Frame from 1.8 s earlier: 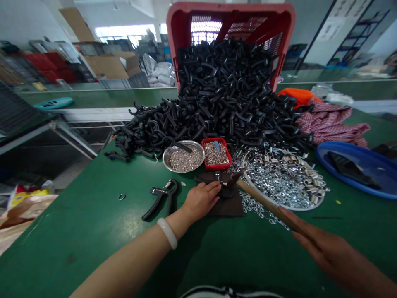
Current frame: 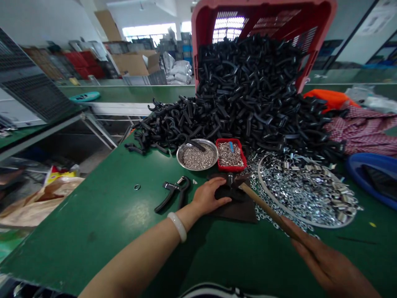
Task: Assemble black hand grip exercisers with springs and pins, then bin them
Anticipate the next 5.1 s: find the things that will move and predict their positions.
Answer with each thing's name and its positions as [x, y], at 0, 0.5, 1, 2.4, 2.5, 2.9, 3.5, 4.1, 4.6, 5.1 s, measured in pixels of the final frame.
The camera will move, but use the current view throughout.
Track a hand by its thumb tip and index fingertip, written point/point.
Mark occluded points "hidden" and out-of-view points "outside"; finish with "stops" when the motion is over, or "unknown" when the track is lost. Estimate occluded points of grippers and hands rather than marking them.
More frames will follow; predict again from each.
wooden-handled hammer: [264, 205] [276, 200] [264, 197] hidden hidden hidden hidden outside stops
black grip handle with adjuster slot: hidden hidden hidden hidden hidden hidden [277, 146] [261, 168] [246, 182] [246, 184]
left hand: [230, 200]/[227, 182] [230, 200]/[227, 181] [230, 200]/[227, 181] [185, 206]/[176, 177] [183, 207]/[176, 176] [184, 199]/[173, 175] [246, 184]/[243, 183] [241, 165]/[248, 175] [256, 183]/[251, 187] [261, 190]/[251, 190]
right hand: [296, 243]/[283, 219] [305, 244]/[298, 217] [299, 238]/[287, 211] unknown

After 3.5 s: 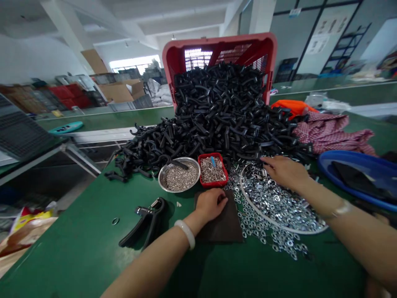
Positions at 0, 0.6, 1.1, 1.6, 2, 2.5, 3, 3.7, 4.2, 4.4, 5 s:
black grip handle with adjuster slot: [251, 156] [238, 181] [225, 198] [226, 200] [226, 200] [225, 200] [224, 201] [247, 208] [237, 199] [231, 210] [224, 212]
silver coil spring: hidden hidden hidden hidden hidden hidden [265, 168] [300, 217] [279, 216] [261, 206] [246, 204]
left hand: [228, 200]/[226, 198] [217, 181]/[228, 190] [233, 198]/[232, 202] [239, 205]/[232, 205] [240, 206]/[233, 205] [239, 206]/[233, 205] [238, 205]/[232, 205] [246, 211]/[245, 209] [252, 206]/[247, 204] [250, 206]/[246, 203] [241, 205]/[237, 201]
right hand: [267, 167]/[263, 159] [250, 177]/[242, 172] [288, 187]/[283, 182] [278, 190]/[278, 192] [279, 185]/[278, 185] [263, 177]/[259, 176] [260, 166]/[263, 169] [302, 225]/[295, 219] [278, 220]/[274, 212] [262, 211]/[259, 203] [251, 204]/[248, 198]

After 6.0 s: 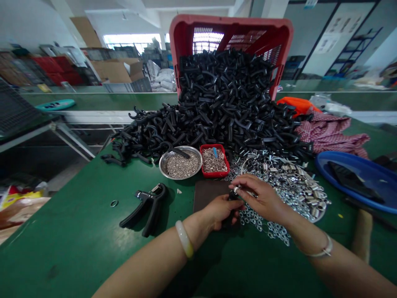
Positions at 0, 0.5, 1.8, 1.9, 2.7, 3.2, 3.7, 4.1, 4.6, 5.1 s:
black grip handle with adjuster slot: [231, 206] [219, 202] [219, 202] [218, 202] [219, 199] [219, 195] [218, 198] [227, 191] stops
silver coil spring: [237, 190] hidden hidden hidden [221, 181] [224, 178] [215, 179] [219, 181] [218, 179] [214, 184]
left hand: [245, 201]/[239, 203] [229, 191]/[232, 190] [227, 181]/[229, 190] [228, 181]/[229, 187] [227, 181]/[226, 186] [216, 178]/[223, 192] [210, 184]/[222, 196] [228, 186]/[225, 191] [227, 181]/[223, 188] [226, 182]/[222, 189]
right hand: [239, 189]/[232, 183] [260, 173]/[257, 171] [226, 189]/[230, 188] [228, 190]/[227, 187] [241, 152]/[244, 151] [227, 198]/[224, 191] [225, 208]/[219, 202] [231, 191]/[235, 203] [234, 184]/[235, 206] [229, 191]/[232, 202]

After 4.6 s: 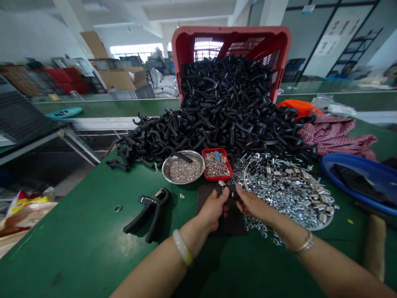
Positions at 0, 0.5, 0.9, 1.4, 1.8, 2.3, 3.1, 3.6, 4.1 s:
black grip handle with adjuster slot: [230, 197] [229, 197] [227, 199] [214, 204] [211, 201] [220, 203] [223, 208] [223, 208] [221, 200]
silver coil spring: [221, 184] [217, 188] [215, 189] [223, 192] [229, 194] [232, 189] [230, 198] [232, 201] [227, 194]
left hand: [230, 186]/[226, 192] [229, 187]/[226, 194] [228, 188]/[225, 197] [225, 218]/[215, 204] [218, 209]/[209, 194] [226, 217]/[221, 202] [231, 222]/[229, 210] [232, 225]/[229, 211] [225, 213]/[219, 195]
right hand: [237, 188]/[239, 211] [233, 196]/[236, 206] [234, 194]/[235, 214] [223, 195]/[219, 190] [229, 197]/[229, 194] [231, 193]/[230, 188] [228, 193]/[234, 195] [230, 195]/[234, 196] [229, 192]/[233, 192]

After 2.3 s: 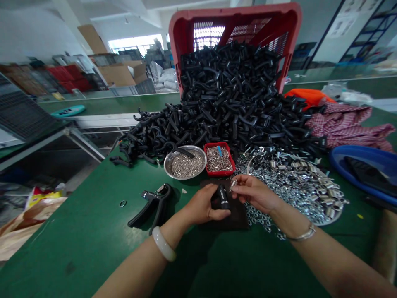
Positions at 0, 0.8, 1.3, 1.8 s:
silver coil spring: [233, 185] [232, 194] [233, 197] [229, 190]
left hand: [228, 212]/[223, 198] [232, 218]/[231, 206] [233, 221]/[230, 207] [227, 209]/[220, 191]
right hand: [232, 189]/[232, 183] [229, 189]/[235, 191] [231, 190]/[236, 192] [230, 187]/[235, 188]

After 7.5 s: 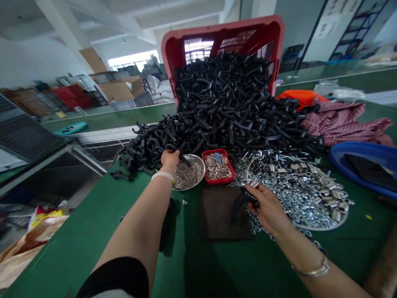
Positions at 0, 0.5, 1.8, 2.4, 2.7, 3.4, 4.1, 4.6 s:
black grip handle with adjuster slot: [241, 202] [227, 198] [228, 206] [233, 194] [225, 198] [220, 205] [219, 205] [222, 208]
plain black grip handle: [182, 159] [211, 188] [214, 204] [222, 184] [221, 187] hidden hidden hidden
silver coil spring: [254, 185] [239, 177] [232, 187] hidden hidden [231, 198] stops
small metal pin: hidden hidden hidden hidden hidden [216, 165] [230, 175] [245, 190]
left hand: [179, 149]/[176, 149] [214, 165]/[221, 179] [222, 179]/[224, 191] [235, 189]/[226, 175] [237, 211]/[219, 178] [223, 193]/[217, 179] [219, 184]/[217, 186] [222, 191]/[218, 193]
right hand: [247, 185]/[249, 188] [229, 179]/[232, 177] [226, 192]/[228, 195] [227, 180]/[227, 186] [225, 184]/[223, 189] [216, 167]/[216, 169] [230, 176]/[229, 181] [246, 194]/[243, 194]

